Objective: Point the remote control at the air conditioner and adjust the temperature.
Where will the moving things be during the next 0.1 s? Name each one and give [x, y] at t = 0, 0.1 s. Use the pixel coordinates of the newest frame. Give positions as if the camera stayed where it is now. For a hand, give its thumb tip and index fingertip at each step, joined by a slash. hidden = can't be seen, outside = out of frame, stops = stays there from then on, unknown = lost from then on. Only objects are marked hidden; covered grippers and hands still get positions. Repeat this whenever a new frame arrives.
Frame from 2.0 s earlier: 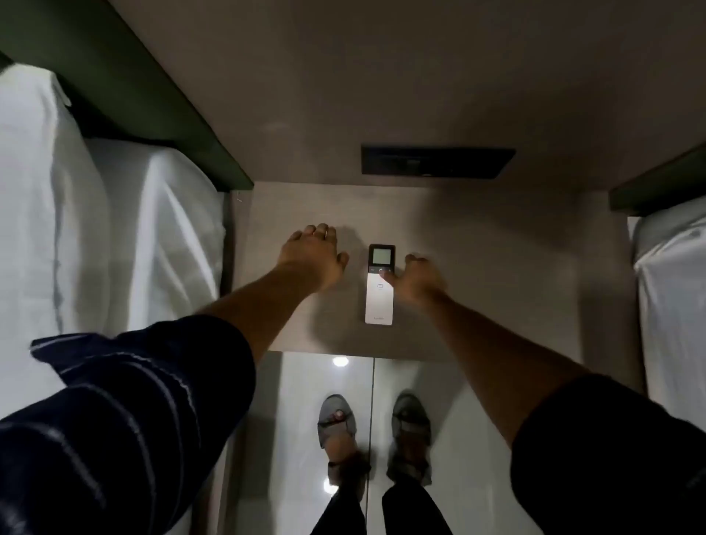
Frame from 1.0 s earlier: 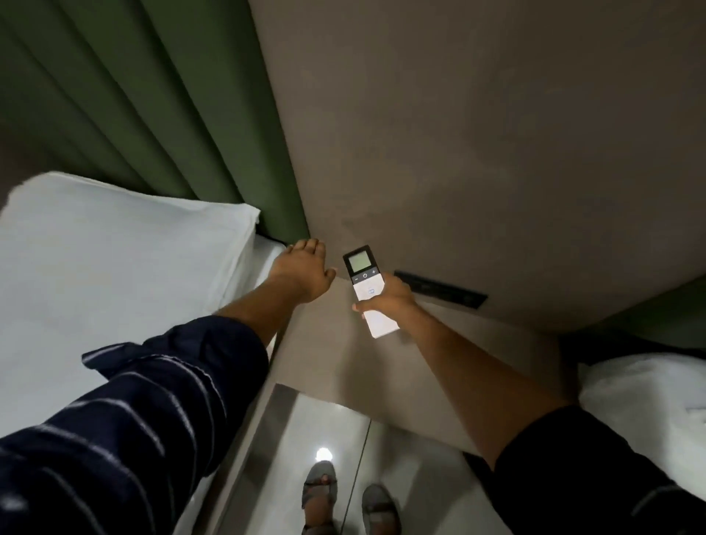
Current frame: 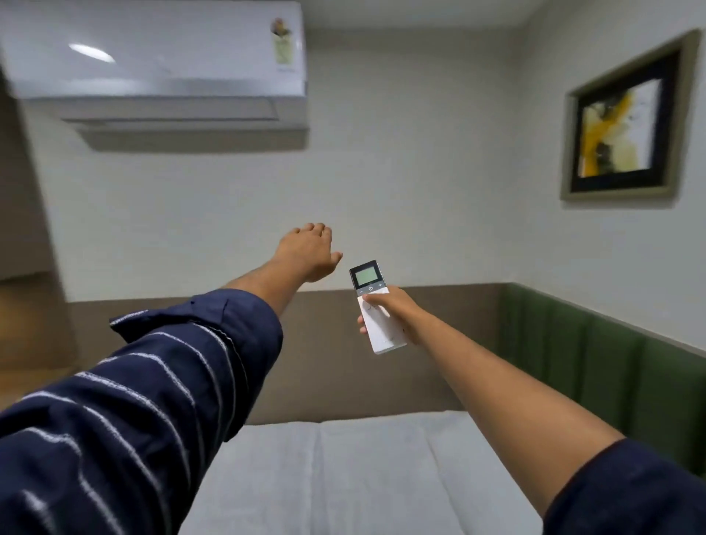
white and black remote control: [377, 307] [337, 291]
left hand: [336, 251]/[323, 226] [281, 229]/[268, 206]
right hand: [367, 302]/[365, 304] [322, 282]/[317, 285]

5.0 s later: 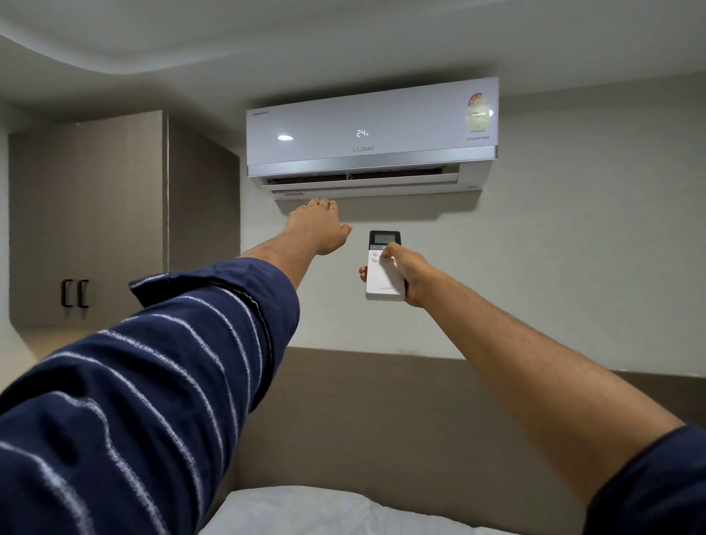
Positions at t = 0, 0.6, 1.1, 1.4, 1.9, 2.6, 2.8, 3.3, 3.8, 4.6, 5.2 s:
white and black remote control: [385, 265] [392, 266] [392, 264] [391, 262] [394, 255] [396, 254] [397, 253] [399, 252] [397, 252] [394, 256] [386, 252]
left hand: [345, 225]/[329, 200] [348, 229]/[331, 206] [348, 226]/[332, 202] [348, 225]/[330, 200] [349, 215]/[330, 190] [350, 216]/[330, 191] [349, 215]/[330, 189] [354, 213]/[335, 187] [350, 214]/[331, 188] [347, 218]/[328, 193] [344, 214]/[325, 188]
right hand: [383, 263]/[376, 262] [390, 263]/[382, 264] [391, 263]/[382, 264] [391, 259]/[381, 261] [394, 251]/[383, 253] [394, 250]/[385, 251] [395, 250]/[385, 251] [399, 249]/[388, 250] [396, 251]/[386, 250] [391, 252]/[382, 253] [382, 247]/[375, 247]

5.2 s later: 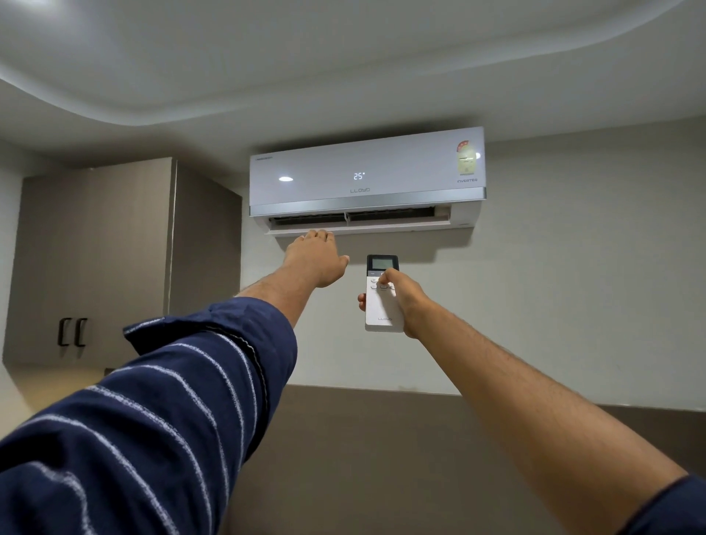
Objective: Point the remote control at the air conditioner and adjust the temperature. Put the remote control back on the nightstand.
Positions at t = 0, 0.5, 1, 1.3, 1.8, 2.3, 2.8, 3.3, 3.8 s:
white and black remote control: [384, 292] [434, 315] [593, 368] outside hidden hidden hidden hidden hidden
left hand: [343, 257]/[326, 232] [384, 283]/[369, 259] [523, 324]/[501, 298] outside/[687, 343] outside unknown
right hand: [380, 288]/[374, 288] [432, 311]/[424, 312] [588, 363]/[575, 362] outside unknown

